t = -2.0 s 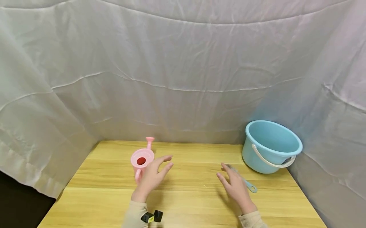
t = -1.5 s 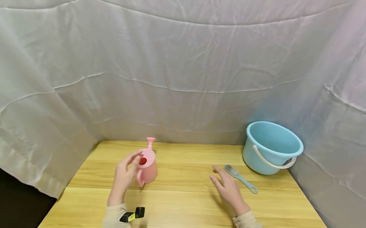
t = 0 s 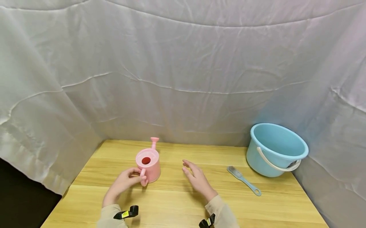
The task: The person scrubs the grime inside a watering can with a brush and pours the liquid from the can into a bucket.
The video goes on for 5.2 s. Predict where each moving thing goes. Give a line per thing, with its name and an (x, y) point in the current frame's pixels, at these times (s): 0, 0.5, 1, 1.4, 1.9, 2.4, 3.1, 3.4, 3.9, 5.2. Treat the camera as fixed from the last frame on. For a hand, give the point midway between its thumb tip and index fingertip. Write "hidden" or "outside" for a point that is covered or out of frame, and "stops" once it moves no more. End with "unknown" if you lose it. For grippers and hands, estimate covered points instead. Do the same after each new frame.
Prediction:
pink watering can: (149, 165) (149, 165) (148, 166) (147, 167) (144, 169) (146, 168) (155, 169) (162, 169) (175, 172) (197, 179)
left hand: (146, 175) (146, 176) (144, 175) (139, 173) (133, 172) (134, 170) (143, 170) (150, 169) (164, 170) (186, 175)
right hand: (184, 164) (177, 161) (174, 156) (169, 157) (166, 156) (169, 158) (178, 160) (185, 162) (199, 168) (226, 182)

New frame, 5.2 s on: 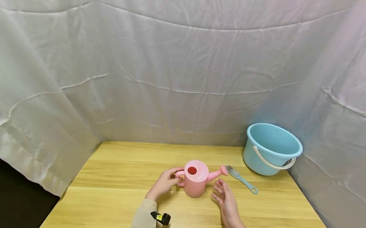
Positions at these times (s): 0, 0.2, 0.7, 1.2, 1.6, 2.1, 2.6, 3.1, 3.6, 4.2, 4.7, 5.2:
right hand: (223, 181) (230, 179) (253, 167) (260, 164) (260, 169) (254, 178) (253, 185) (252, 187) (252, 188) (252, 188) (252, 188) (251, 182)

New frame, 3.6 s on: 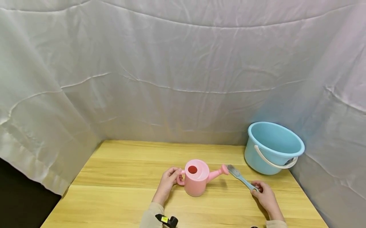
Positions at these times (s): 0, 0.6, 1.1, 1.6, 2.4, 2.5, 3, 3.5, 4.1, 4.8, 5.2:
light blue scrub brush: (242, 179) (243, 179) (243, 179) (244, 176) (248, 165) (249, 164) (251, 160) (239, 162) (220, 166) (207, 170) (203, 168)
right hand: (253, 187) (253, 187) (253, 188) (252, 181) (257, 171) (259, 170) (264, 168) (253, 169) (233, 172) (217, 172) (210, 167)

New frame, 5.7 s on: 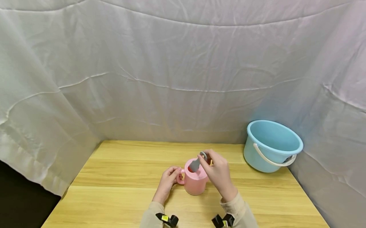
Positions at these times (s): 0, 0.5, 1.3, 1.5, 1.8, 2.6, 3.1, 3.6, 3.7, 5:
right hand: (201, 156) (197, 146) (194, 148) (194, 150) (193, 156) (195, 161) (197, 157) (197, 154) (197, 155) (195, 167)

